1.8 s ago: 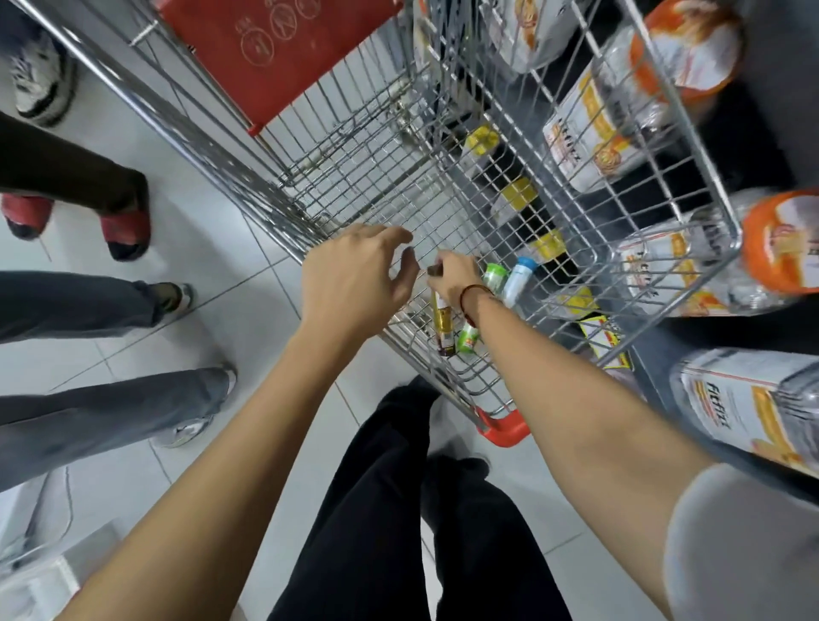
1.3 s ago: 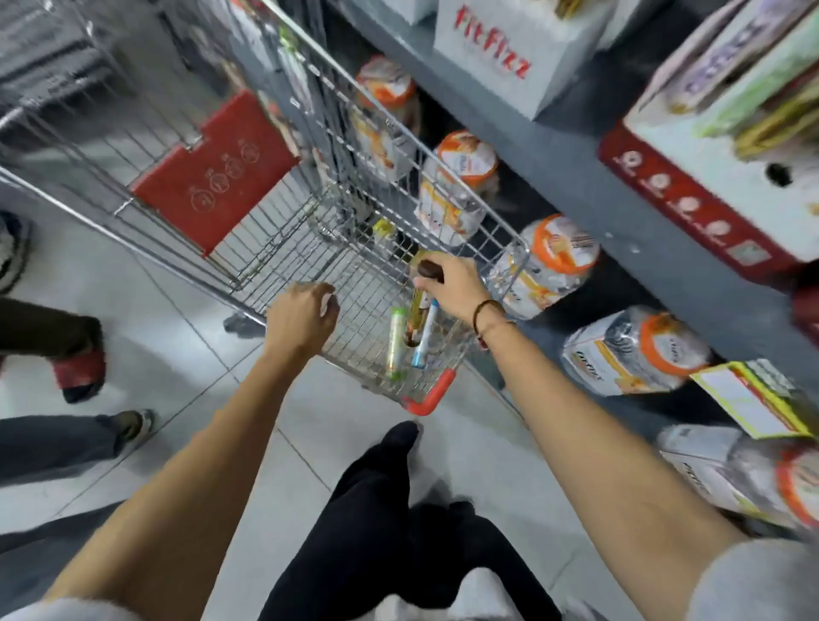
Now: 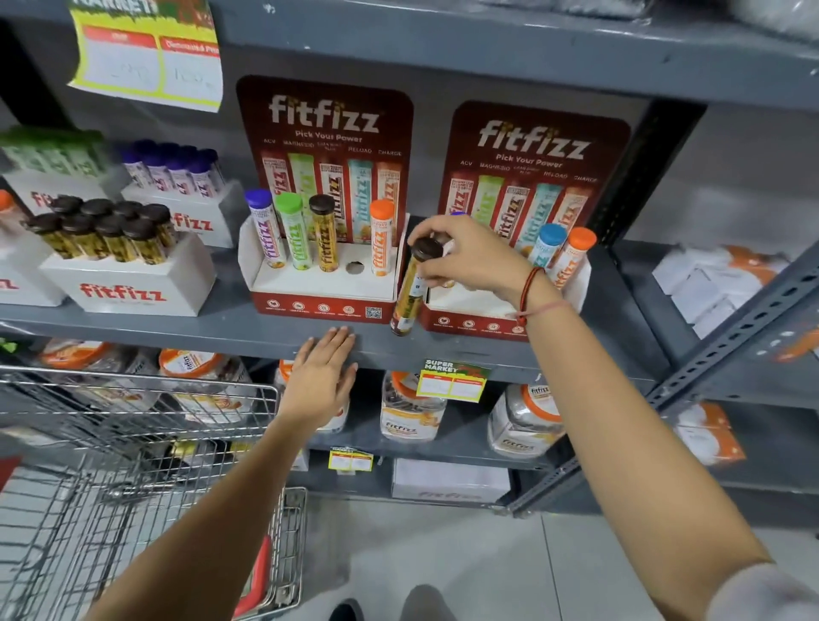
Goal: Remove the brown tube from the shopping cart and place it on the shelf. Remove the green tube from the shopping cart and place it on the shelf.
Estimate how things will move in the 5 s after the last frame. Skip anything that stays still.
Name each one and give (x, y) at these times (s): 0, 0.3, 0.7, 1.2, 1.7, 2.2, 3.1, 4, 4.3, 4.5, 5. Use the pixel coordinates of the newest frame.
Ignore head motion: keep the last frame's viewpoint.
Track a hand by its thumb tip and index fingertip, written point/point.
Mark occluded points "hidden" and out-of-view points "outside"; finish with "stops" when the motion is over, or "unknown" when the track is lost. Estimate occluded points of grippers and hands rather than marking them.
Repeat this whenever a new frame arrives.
brown tube with dark cap: (412, 289) (374, 254) (362, 250) (371, 248) (451, 239) (519, 247) (532, 240) (511, 255) stops
left hand: (354, 363)/(348, 340) (351, 362)/(348, 339) (348, 361)/(346, 338) (348, 360)/(347, 338) (370, 359)/(366, 340) (431, 369)/(425, 353) (433, 369)/(430, 340) (433, 370)/(429, 342) (417, 364)/(418, 339) (342, 361)/(345, 348) (95, 532)/(107, 523)
right hand: (423, 269)/(409, 247) (373, 222)/(388, 218) (362, 218)/(361, 198) (370, 204)/(387, 204) (447, 187)/(481, 206) (523, 192)/(535, 197) (540, 232)/(521, 205) (531, 239)/(503, 235) (514, 245)/(495, 226) (441, 261)/(436, 253) (202, 461)/(200, 462)

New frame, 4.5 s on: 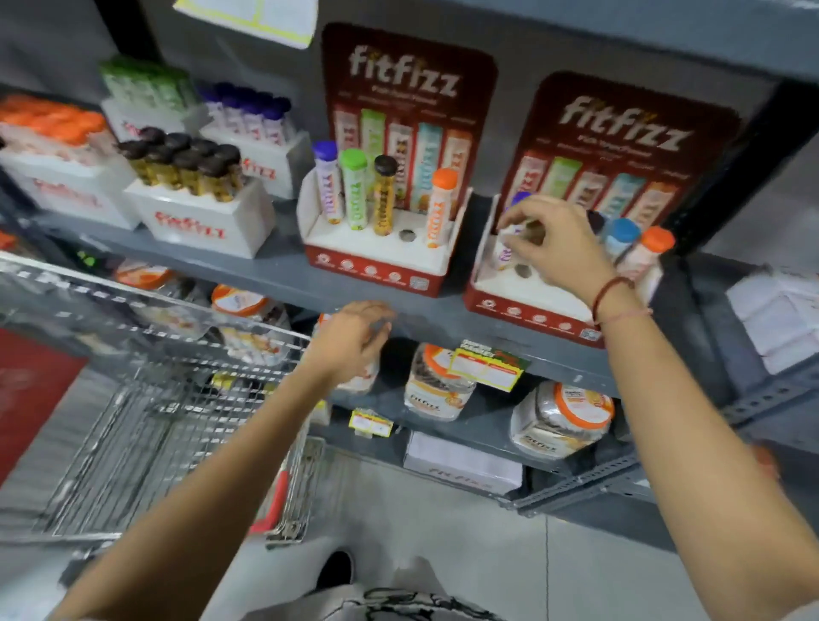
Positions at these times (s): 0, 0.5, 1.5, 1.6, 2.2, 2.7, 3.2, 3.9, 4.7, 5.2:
green tube with green cap: hidden (221, 518) (221, 518) (218, 514) (224, 468) (296, 342) (455, 270) (530, 256) (548, 241) (538, 246)
left hand: (386, 323)/(391, 311) (149, 429)/(159, 424) (107, 462)/(115, 460) (108, 461)/(114, 461) (108, 467)/(110, 465) (228, 356)/(232, 349) (401, 319)/(400, 309) (404, 333)/(405, 308) (403, 335)/(405, 307) (348, 322)/(354, 313)
right hand: (506, 239)/(502, 230) (244, 389)/(242, 390) (169, 511)/(161, 506) (174, 507)/(169, 501) (223, 457)/(218, 438) (297, 335)/(296, 311) (451, 245)/(454, 226) (547, 231)/(538, 201) (565, 227)/(554, 197) (481, 220)/(474, 212)

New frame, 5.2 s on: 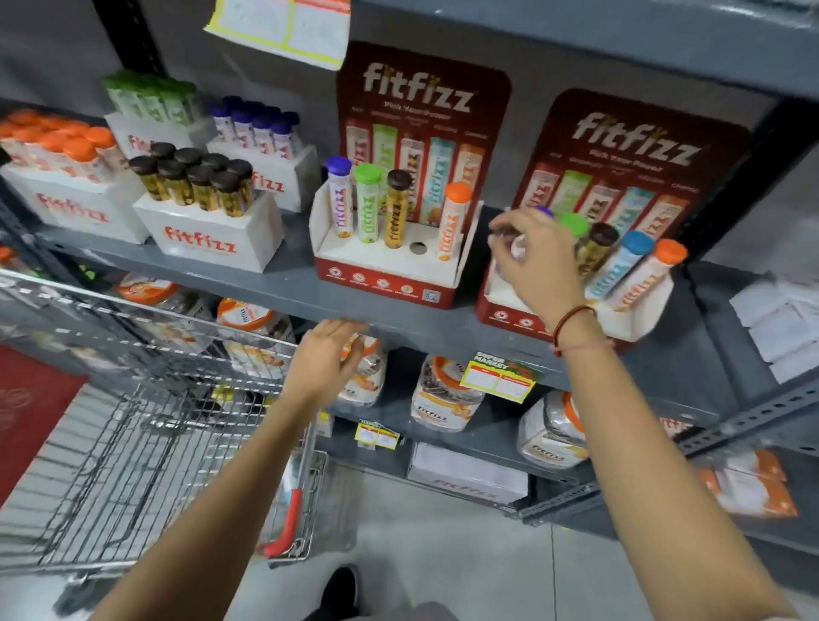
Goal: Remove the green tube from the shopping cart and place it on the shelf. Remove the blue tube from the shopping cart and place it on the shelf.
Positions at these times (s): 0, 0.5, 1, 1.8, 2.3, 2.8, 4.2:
blue and white tube with blue cap: (286, 467) (286, 467) (286, 467) (281, 480) (266, 444) (324, 340) (442, 224)
left hand: (362, 339)/(365, 329) (170, 446)/(173, 443) (171, 488)/(168, 486) (174, 489)/(173, 491) (172, 491)/(175, 481) (268, 360)/(272, 345) (396, 341)/(391, 316)
right hand: (496, 236)/(489, 228) (265, 397)/(261, 399) (268, 452)/(279, 437) (260, 462)/(266, 442) (268, 429)/(259, 425) (329, 326)/(324, 304) (449, 200)/(444, 176)

